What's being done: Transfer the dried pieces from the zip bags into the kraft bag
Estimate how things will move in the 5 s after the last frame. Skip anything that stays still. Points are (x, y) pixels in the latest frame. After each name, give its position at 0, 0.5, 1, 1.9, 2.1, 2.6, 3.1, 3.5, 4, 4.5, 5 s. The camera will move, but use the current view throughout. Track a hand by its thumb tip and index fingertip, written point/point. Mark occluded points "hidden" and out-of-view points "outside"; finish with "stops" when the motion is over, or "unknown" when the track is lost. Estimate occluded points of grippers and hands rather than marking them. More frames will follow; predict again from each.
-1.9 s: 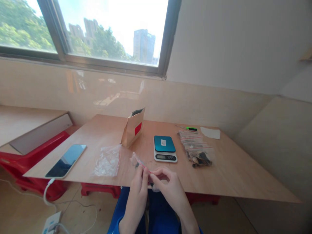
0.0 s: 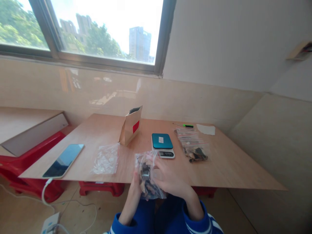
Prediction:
clear zip bag with red seal: (147, 172) (146, 174) (139, 166) (128, 164) (130, 165) (131, 165) (129, 159) (135, 158) (136, 160) (131, 157) (127, 158)
handful of dried pieces: hidden (145, 167) (145, 154) (134, 110) (136, 112) hidden hidden hidden hidden hidden hidden
handful of dried pieces: hidden hidden hidden hidden hidden hidden hidden hidden (135, 166) (148, 124) (135, 110)
right hand: (152, 177)/(145, 159) (144, 175)/(141, 166) (144, 162)/(145, 151) (133, 112)/(135, 108) (135, 113)/(134, 113) (134, 111)/(134, 113) (139, 147)/(133, 151) (135, 168)/(129, 156) (136, 167)/(131, 162) (148, 125)/(148, 119) (137, 111)/(134, 109)

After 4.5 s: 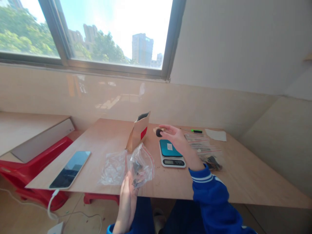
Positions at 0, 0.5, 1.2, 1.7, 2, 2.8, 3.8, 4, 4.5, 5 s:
clear zip bag with red seal: (141, 167) (137, 168) (140, 168) (141, 166) (141, 164) (142, 168) (120, 165) (117, 166) (115, 168) (115, 168)
handful of dried pieces: (159, 131) (144, 116) (145, 119) hidden hidden hidden hidden hidden hidden hidden
handful of dried pieces: hidden hidden hidden hidden hidden (139, 170) (144, 116) (143, 115) (145, 113) (142, 116)
left hand: (130, 172)/(134, 165) (130, 174)/(132, 169) (132, 172)/(136, 168) (126, 175)/(131, 164) (136, 176)/(133, 160) (133, 169)/(138, 168) (110, 172)/(110, 169) (106, 172)/(107, 169) (104, 174)/(105, 171) (104, 174)/(106, 171)
right hand: (160, 133)/(159, 127) (146, 117)/(143, 115) (144, 120)/(143, 120) (153, 123)/(144, 123) (148, 164)/(139, 162) (139, 185)/(130, 166) (144, 118)/(141, 117) (145, 116)/(140, 118) stops

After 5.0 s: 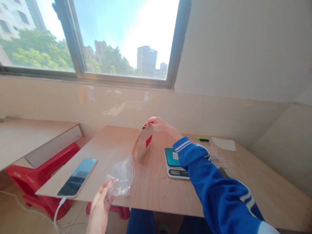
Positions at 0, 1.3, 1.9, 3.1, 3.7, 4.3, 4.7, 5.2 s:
clear zip bag with red seal: (120, 177) (131, 170) (136, 177) (120, 176) (116, 176) stops
clear zip bag with red seal: (222, 170) (222, 170) (222, 170) (222, 176) (190, 194) (183, 197) (190, 195) (180, 195)
left hand: (110, 183)/(111, 180) (125, 182)/(122, 171) (124, 173)/(126, 169) (129, 170)/(129, 165) (174, 183)/(176, 191) (169, 185)/(170, 196) (163, 190)/(163, 208) (156, 187)/(158, 175)
right hand: (151, 125)/(145, 127) (134, 149)/(135, 145) (135, 155)/(136, 152) (224, 167)/(227, 171) (175, 176)/(175, 181) (170, 186)/(176, 189) (184, 165)/(188, 169) (178, 170)/(180, 166)

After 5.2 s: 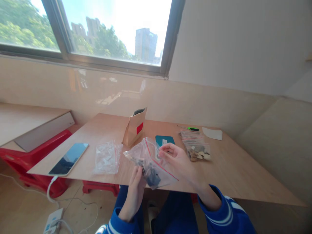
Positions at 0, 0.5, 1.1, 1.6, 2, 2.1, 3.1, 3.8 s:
clear zip bag with red seal: (150, 166) (141, 164) (133, 162) (130, 161) (131, 160) (131, 159) hidden (126, 159)
handful of dried pieces: hidden hidden hidden hidden (138, 158) (141, 149) hidden hidden
right hand: (160, 151)/(163, 148) (147, 168)/(140, 158) (140, 176)/(133, 164) (143, 164)/(135, 157) (140, 161)/(136, 156) (140, 155)/(137, 148) (143, 107)/(138, 103) (141, 176)/(128, 164)

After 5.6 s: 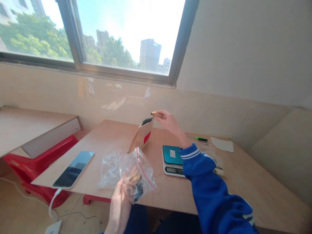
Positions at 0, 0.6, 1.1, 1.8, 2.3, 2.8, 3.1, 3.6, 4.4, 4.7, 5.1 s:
clear zip bag with red seal: (137, 175) (134, 177) (142, 177) (144, 177) (139, 173) (132, 172) (133, 173) (132, 168) (140, 174) (138, 167) (114, 169)
handful of dried pieces: hidden hidden hidden (154, 166) (162, 132) (148, 117) (148, 123) hidden hidden hidden hidden
handful of dried pieces: hidden hidden hidden hidden hidden hidden hidden hidden (143, 172) (146, 165) (155, 114)
left hand: (126, 181)/(125, 171) (124, 180)/(125, 170) (140, 186)/(134, 163) (138, 180)/(141, 168) (133, 186)/(136, 174) (124, 182)/(126, 179) (125, 183)/(128, 176) (130, 184)/(129, 165) (138, 180)/(138, 178) (135, 175)/(136, 170) (106, 177)/(109, 172)
right hand: (154, 119)/(152, 115) (152, 122)/(150, 111) (151, 187)/(141, 174) (150, 185)/(146, 169) (158, 140)/(156, 131) (147, 122)/(144, 117) (151, 124)/(144, 118) (146, 158)/(142, 161) (140, 182)/(135, 175) (140, 172)/(138, 167) (149, 118)/(150, 116)

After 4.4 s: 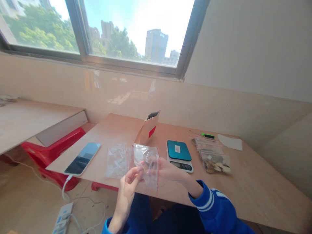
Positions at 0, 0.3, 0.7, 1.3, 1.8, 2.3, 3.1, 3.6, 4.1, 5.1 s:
clear zip bag with red seal: (146, 166) (143, 159) (120, 161) (120, 161) (123, 157) (125, 159) (119, 163) (123, 163) stops
clear zip bag with red seal: (217, 164) (217, 164) (217, 164) (217, 164) (217, 164) (217, 164) (222, 163) (203, 172) (184, 191) (188, 199)
handful of dried pieces: (149, 164) (152, 158) (161, 107) hidden hidden hidden hidden hidden hidden hidden
left hand: (143, 172)/(144, 170) (140, 167)/(141, 162) (112, 167)/(115, 163) (115, 160)/(112, 158) (118, 158)/(116, 157) (117, 162)/(111, 157) (130, 163)/(129, 160) (181, 181)/(185, 183) (169, 178)/(169, 187) (164, 178)/(167, 172)
right hand: (146, 174)/(141, 167) (146, 165)/(143, 159) (156, 111)/(156, 109) (152, 111)/(150, 112) (146, 132)/(146, 138) (138, 147)/(138, 153) (219, 155)/(221, 159) (204, 167)/(197, 167) (171, 181)/(170, 187) (193, 182)/(193, 174)

